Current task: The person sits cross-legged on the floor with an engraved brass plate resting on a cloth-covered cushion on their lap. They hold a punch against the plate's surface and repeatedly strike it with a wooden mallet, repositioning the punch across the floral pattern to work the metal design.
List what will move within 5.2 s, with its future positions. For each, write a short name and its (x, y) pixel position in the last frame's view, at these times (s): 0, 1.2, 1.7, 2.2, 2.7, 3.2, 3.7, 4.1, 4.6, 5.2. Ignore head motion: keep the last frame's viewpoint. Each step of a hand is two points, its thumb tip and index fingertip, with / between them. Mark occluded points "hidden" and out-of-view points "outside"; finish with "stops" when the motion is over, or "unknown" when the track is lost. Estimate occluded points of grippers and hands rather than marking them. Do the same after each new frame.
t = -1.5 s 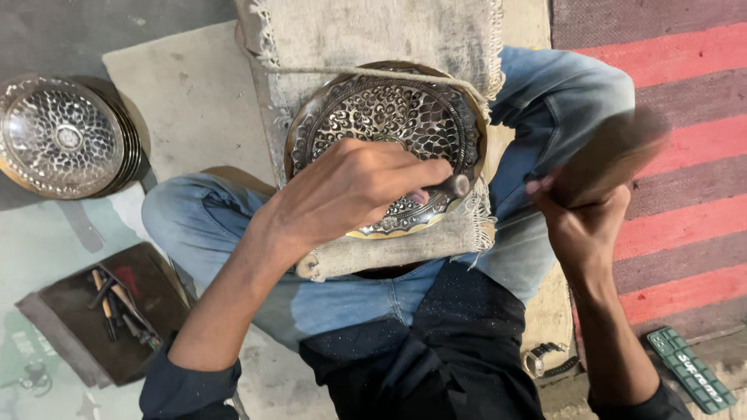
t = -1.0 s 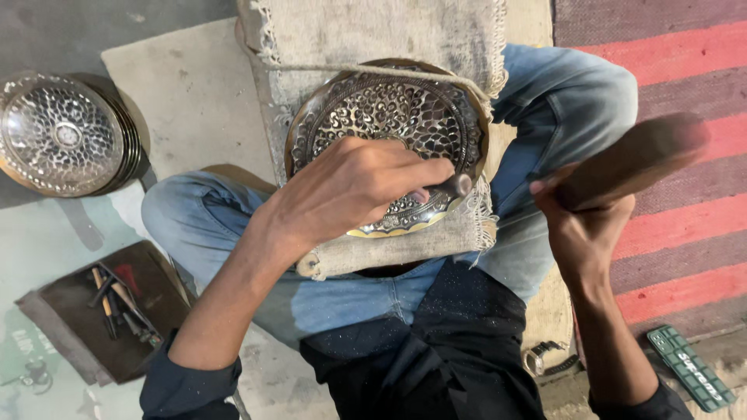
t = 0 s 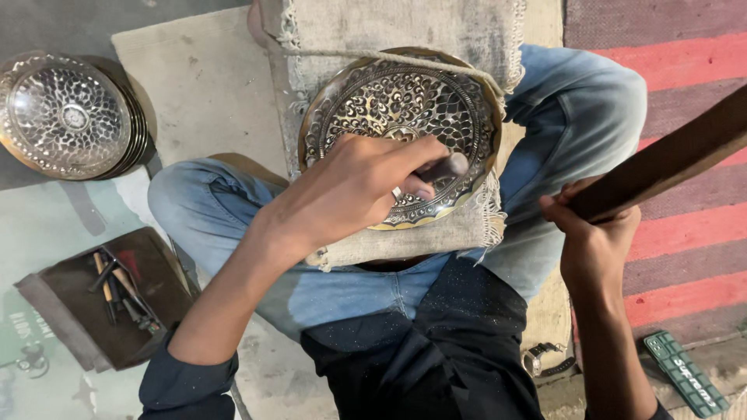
wooden mallet: (665, 157) (515, 179) (633, 156) (583, 171) (632, 161) (666, 164) (608, 39) (666, 53) (630, 49) (597, 50)
metal punch: (444, 168) (441, 186) (448, 185) (446, 187) (447, 184) (259, 140) (269, 159) (299, 93) (340, 39) outside
left hand: (396, 177)/(439, 165) (403, 177)/(439, 169) (403, 178)/(442, 169) (410, 187)/(440, 171) (398, 177)/(434, 173) (309, 145)/(304, 122) (294, 176)/(268, 156) (314, 113)/(291, 82) outside outside
right hand: (544, 204)/(568, 197) (550, 181)/(558, 186) (549, 177)/(553, 179) (545, 187)/(554, 190) (546, 185)/(561, 187) (567, 185)/(591, 179) (504, 126)/(516, 119) (517, 148)/(535, 143) (498, 142)/(523, 149) (487, 156)/(507, 141)

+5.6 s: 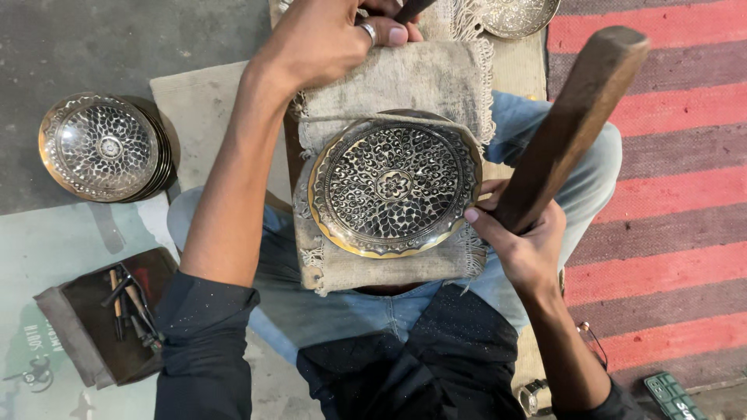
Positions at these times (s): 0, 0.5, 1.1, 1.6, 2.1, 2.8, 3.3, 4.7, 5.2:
wooden mallet: (570, 128) (606, 96) (570, 77) (659, 160) (642, 241) (539, 175) (535, 191) (501, 194) (582, 181)
metal punch: (413, 9) (286, 14) (317, 131) (296, 157) (405, 183) (430, 200) stops
thin beige rope: (394, 117) (394, 117) (400, 148) (395, 147) stops
left hand: (409, 28)/(423, 19) (329, 5)/outside (324, 163)/(310, 126) (313, 168)/(293, 147) (403, 207)/(414, 165) (391, 196)/(422, 178) (389, 196)/(422, 181) (393, 194)/(424, 181) (389, 196)/(417, 183)
right hand: (468, 216)/(481, 199) (487, 172)/(510, 167) (477, 159)/(505, 147) (562, 170)/(579, 163) (585, 223)/(605, 212) (536, 193)/(565, 161) (534, 191)/(554, 154) (533, 194)/(548, 169) (541, 183)/(561, 154)

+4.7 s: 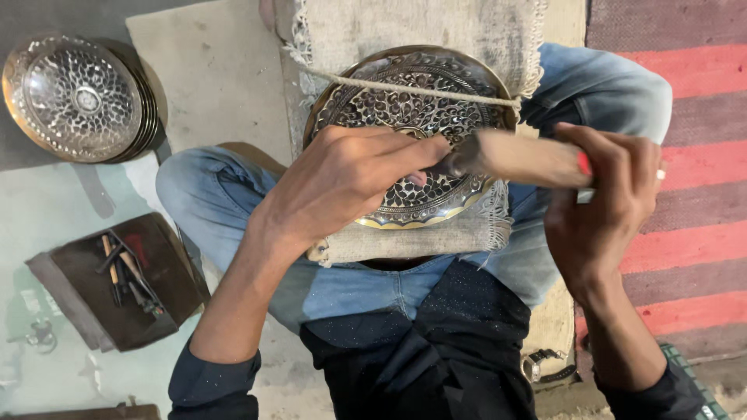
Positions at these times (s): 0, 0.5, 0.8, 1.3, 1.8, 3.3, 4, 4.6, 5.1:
wooden mallet: (525, 159) (621, 145) (549, 140) (683, 174) (635, 206) (526, 154) (578, 145) (534, 148) (525, 153)
metal punch: (446, 166) (447, 159) (437, 156) (199, 247) (200, 298) (426, 164) stops
left hand: (405, 156)/(442, 141) (401, 158)/(433, 144) (405, 159)/(439, 147) (230, 245)/(256, 175) (159, 264)/(242, 246) (381, 164)/(418, 145) (380, 168)/(419, 150) stops
right hand: (560, 160)/(583, 130) (571, 147)/(601, 112) (581, 157)/(608, 130) (610, 182)/(647, 154) (605, 200)/(635, 178) (576, 161)/(598, 151) (587, 147)/(599, 153) (582, 146)/(586, 138) (581, 159)/(584, 151)

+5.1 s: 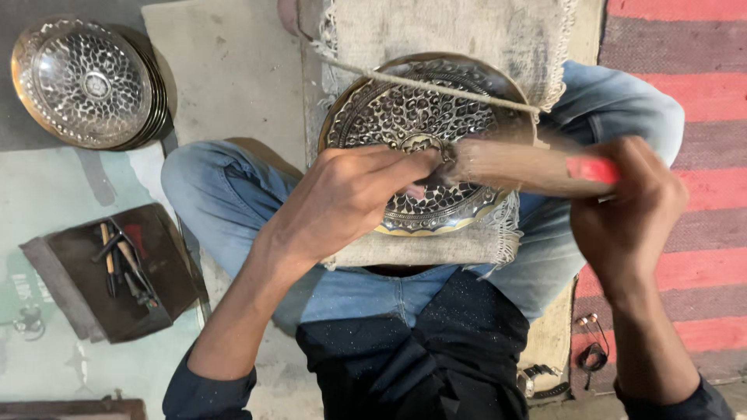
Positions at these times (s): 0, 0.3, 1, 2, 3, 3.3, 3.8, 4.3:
wooden mallet: (531, 167) (587, 163) (584, 169) (566, 173) (581, 175) (583, 174) (524, 178) (651, 147)
right hand: (587, 177)/(590, 169) (583, 173)/(592, 171) (574, 180)/(587, 177) (578, 191)/(601, 183) (589, 190)/(598, 188) (580, 193)/(592, 196) (581, 200)/(592, 195) (572, 200)/(588, 196)

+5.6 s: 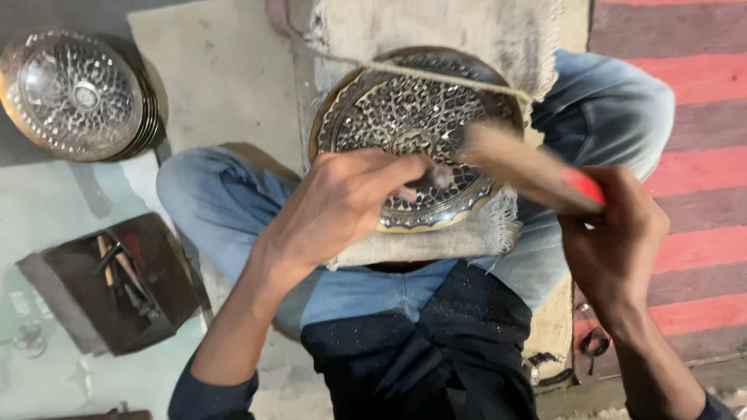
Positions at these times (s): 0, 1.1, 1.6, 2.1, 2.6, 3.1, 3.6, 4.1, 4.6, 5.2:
wooden mallet: (535, 170) (543, 250) (612, 243) (562, 246) (566, 259) (548, 248) (514, 248) (564, 253) (652, 238) (562, 164)
metal punch: (432, 177) (458, 211) (460, 209) (458, 208) (459, 207) (452, 210) (453, 209) (448, 211) (457, 175) (417, 184)
left hand: (380, 172)/(434, 167) (402, 195)/(469, 200) (404, 193)/(473, 196) (393, 192)/(458, 194) (395, 191)/(461, 191) (391, 190)/(456, 195) (393, 189)/(453, 198) (387, 183)/(456, 195) (416, 161)/(480, 168) (368, 185)/(412, 167)
right hand: (561, 192)/(580, 192) (513, 285)/(550, 266) (525, 286)/(570, 270) (523, 279)/(561, 263) (514, 280)/(539, 259) (516, 281)/(546, 258) (511, 283)/(532, 265) (514, 282)/(536, 267) (536, 275)/(563, 258) (568, 198)/(605, 165)

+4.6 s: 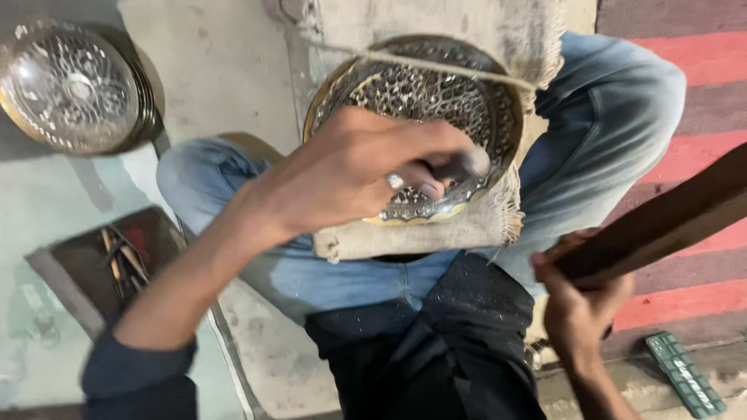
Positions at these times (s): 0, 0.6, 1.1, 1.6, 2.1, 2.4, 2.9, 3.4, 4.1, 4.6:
wooden mallet: (659, 224) (568, 150) (584, 157) (505, 165) (631, 139) (517, 169) (666, 134) (562, 155) (568, 132) (587, 119)
metal punch: (460, 165) (419, 173) (422, 168) (417, 167) (425, 166) (422, 167) (426, 163) (415, 161) (415, 157) (408, 156)
left hand: (418, 150)/(483, 157) (369, 174)/(414, 156) (370, 173)/(416, 152) (370, 170)/(409, 159) (359, 169)/(415, 156) (365, 173)/(416, 152) (370, 172)/(420, 152) (382, 165)/(429, 152) (376, 168)/(405, 142) (373, 170)/(403, 139)
right hand: (540, 262)/(568, 245) (574, 185)/(613, 151) (570, 182)/(606, 157) (558, 190)/(580, 158) (557, 198)/(576, 164) (553, 200)/(579, 163) (579, 198)/(639, 162) (564, 198)/(599, 168) (578, 169)/(604, 124) (584, 160)/(627, 124)

